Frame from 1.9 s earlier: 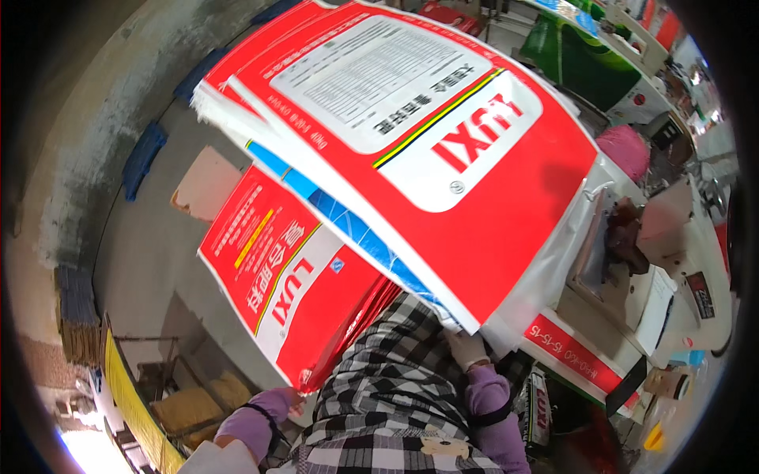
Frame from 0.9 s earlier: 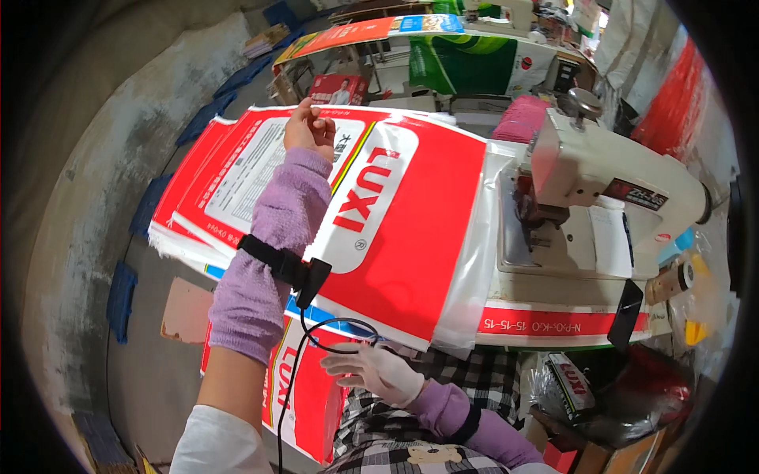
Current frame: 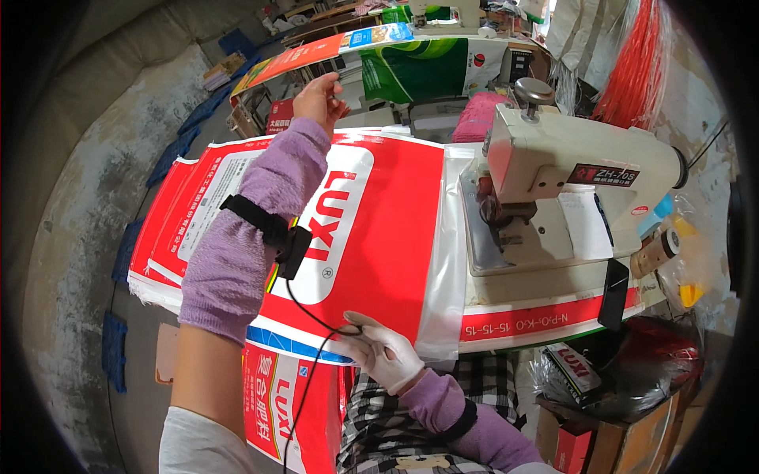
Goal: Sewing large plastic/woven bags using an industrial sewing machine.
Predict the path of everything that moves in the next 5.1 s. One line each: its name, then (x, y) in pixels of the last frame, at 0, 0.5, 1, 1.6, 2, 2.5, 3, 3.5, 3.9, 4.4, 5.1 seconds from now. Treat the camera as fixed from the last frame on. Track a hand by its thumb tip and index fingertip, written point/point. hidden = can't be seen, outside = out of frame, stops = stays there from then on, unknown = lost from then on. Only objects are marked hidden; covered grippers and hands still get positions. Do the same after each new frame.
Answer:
red and white LUXI woven bag: (332, 225) (332, 225) (332, 225) (332, 225) (332, 225) (332, 225) (332, 225) (306, 226) (306, 216) (305, 223) (309, 217)
left hand: (338, 73)/(342, 73) (332, 77)/(335, 73) (387, 176)/(400, 179) (329, 395)/(339, 395) outside outside/(337, 464) (404, 324)/(421, 315) (438, 310)/(428, 301) (423, 295)/(424, 296) (385, 285)/(386, 292) (382, 301)/(375, 323)
right hand: (369, 328)/(352, 313) (279, 413)/(268, 423) (475, 435)/(457, 422) (503, 425)/(499, 421) (503, 419)/(499, 416) (503, 426)/(499, 424) (533, 447)/(533, 445) (497, 306)/(496, 305) (443, 279)/(448, 298) (435, 304)/(451, 281) (394, 362)/(393, 354)

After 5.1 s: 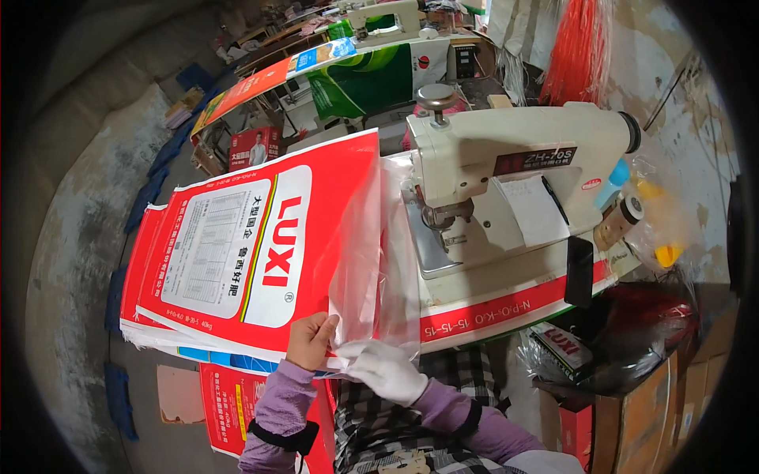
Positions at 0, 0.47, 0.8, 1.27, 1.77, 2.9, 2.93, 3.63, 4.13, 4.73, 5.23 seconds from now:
red and white LUXI woven bag: (270, 249) (267, 258) (262, 316) (269, 309) (259, 321) (350, 308) (348, 311) (341, 306) (346, 305) (319, 232) (276, 259)
left hand: (337, 317)/(335, 337) (337, 358)/(332, 354) (259, 471)/(263, 459) (232, 448)/(230, 449) (185, 427)/(188, 425) (396, 228)/(410, 229) (394, 226)/(406, 225) (390, 230)/(395, 218) (394, 230)/(412, 232) (407, 294)/(410, 284) (386, 358)/(383, 355)
right hand: (354, 370)/(352, 363) (350, 365)/(349, 364) (383, 303)/(384, 294) (416, 301)/(407, 290) (380, 312)/(363, 298) (478, 411)/(471, 406) (476, 409)/(470, 402) (473, 413)/(472, 400) (478, 408)/(473, 401) (449, 341)/(445, 320) (398, 321)/(385, 312)

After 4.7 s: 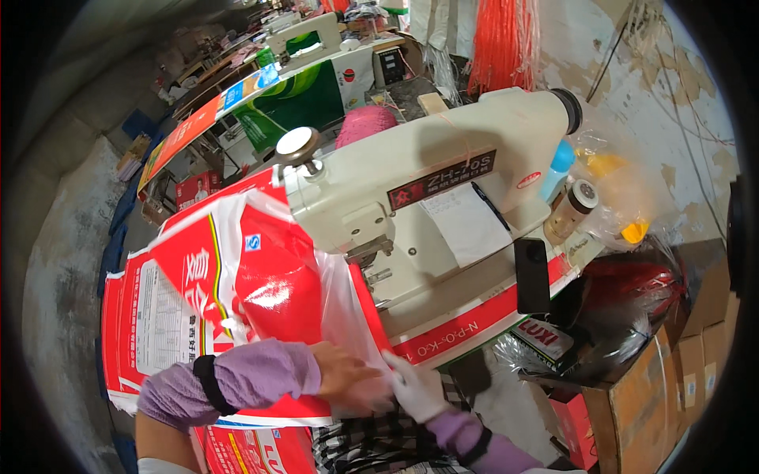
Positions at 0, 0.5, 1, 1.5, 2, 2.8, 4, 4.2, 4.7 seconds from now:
red and white LUXI woven bag: (255, 284) (220, 319) (242, 293) (237, 336) (270, 297) (249, 303) (259, 276) (228, 271) (216, 324)
left hand: (345, 337)/(348, 325) (334, 402)/(334, 399) (376, 380)/(383, 372) (356, 455)/(348, 451) (346, 440)/(341, 428) (377, 437)/(346, 422) (220, 281)/(223, 252) (82, 201)/(77, 188) (128, 399)/(109, 359)
right hand: (400, 375)/(391, 354) (344, 363)/(331, 354) (353, 386)/(344, 378) (355, 385)/(364, 354) (372, 316)/(373, 317) (374, 378)/(370, 360) (377, 332)/(375, 323) (371, 355)/(355, 352) (353, 429)/(341, 406)

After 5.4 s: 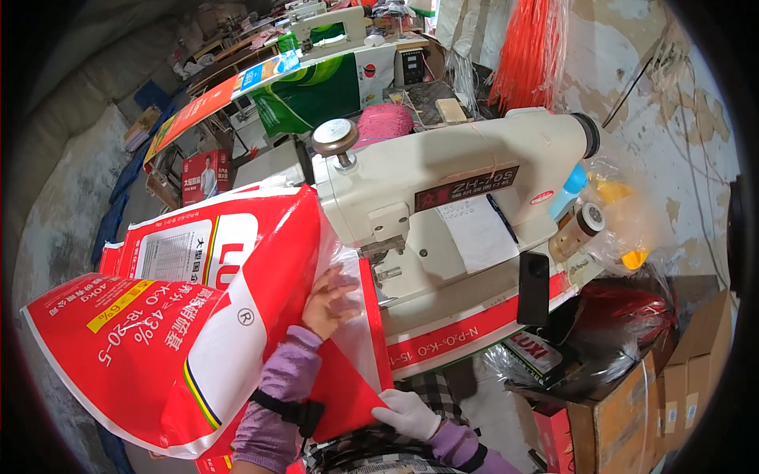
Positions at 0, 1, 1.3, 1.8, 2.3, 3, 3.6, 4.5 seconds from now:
red and white LUXI woven bag: (208, 344) (227, 304) (208, 250) (180, 360) outside (225, 445) (249, 444) (249, 444)
red and white LUXI woven bag: (208, 249) (208, 249) (208, 249) (208, 249) (208, 249) (208, 249) (177, 329) (170, 334)
left hand: (356, 307)/(356, 281) (168, 390)/(161, 362) (199, 357)/(196, 330) outside/(238, 469) outside outside (337, 348)/(333, 348) (301, 363)/(297, 358)
right hand: (374, 412)/(372, 409) (364, 380)/(365, 364) (288, 326)/(305, 326) (292, 309)/(288, 271) (297, 429)/(298, 429) (333, 410)/(330, 406) (354, 379)/(357, 369) (296, 376)/(304, 375)

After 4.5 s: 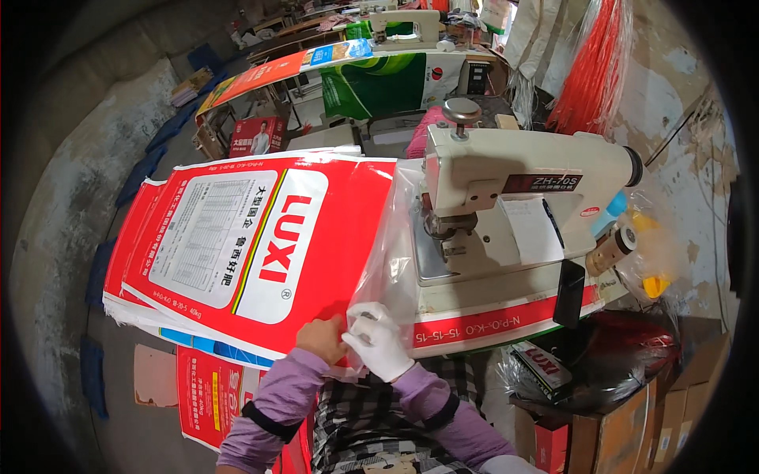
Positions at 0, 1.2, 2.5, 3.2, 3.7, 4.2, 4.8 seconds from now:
red and white LUXI woven bag: (270, 246) (260, 304) (307, 299) (312, 306) (315, 172) (289, 269) (293, 276)
left hand: (347, 328)/(343, 323) (214, 457)/(222, 444) (357, 187)/(373, 182) (392, 230)/(409, 222) (310, 207)/(312, 202) (401, 383)/(404, 377) (398, 436)/(408, 421)
right hand: (348, 337)/(357, 336) (409, 286)/(427, 268) (465, 373)/(468, 357) (459, 421)/(455, 407) (420, 286)/(426, 262) (422, 326)/(416, 308) (421, 390)/(430, 363)

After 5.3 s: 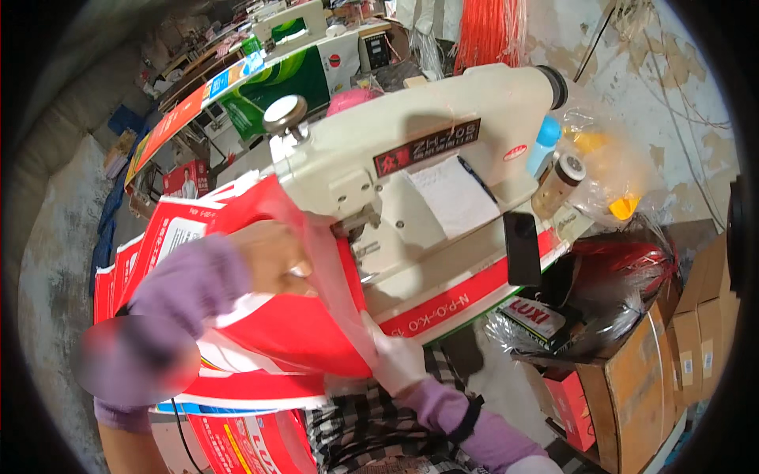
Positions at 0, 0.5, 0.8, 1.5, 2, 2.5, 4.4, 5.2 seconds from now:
red and white LUXI woven bag: (261, 302) (235, 276) (226, 295) (235, 261) (209, 268) (195, 308) outside (222, 458)
left hand: (305, 301)/(296, 281) (338, 388)/(311, 369) (362, 415)/(350, 405) (278, 385)/(285, 369) (67, 215)/(72, 180) (97, 400)/(97, 394) outside (289, 439)/(278, 433)
right hand: (375, 346)/(367, 315) (358, 315)/(359, 275) (350, 368)/(347, 341) (361, 301)/(356, 266) (360, 307)/(362, 306) (334, 373)/(330, 369) (308, 414)/(305, 410) (355, 403)/(358, 392)

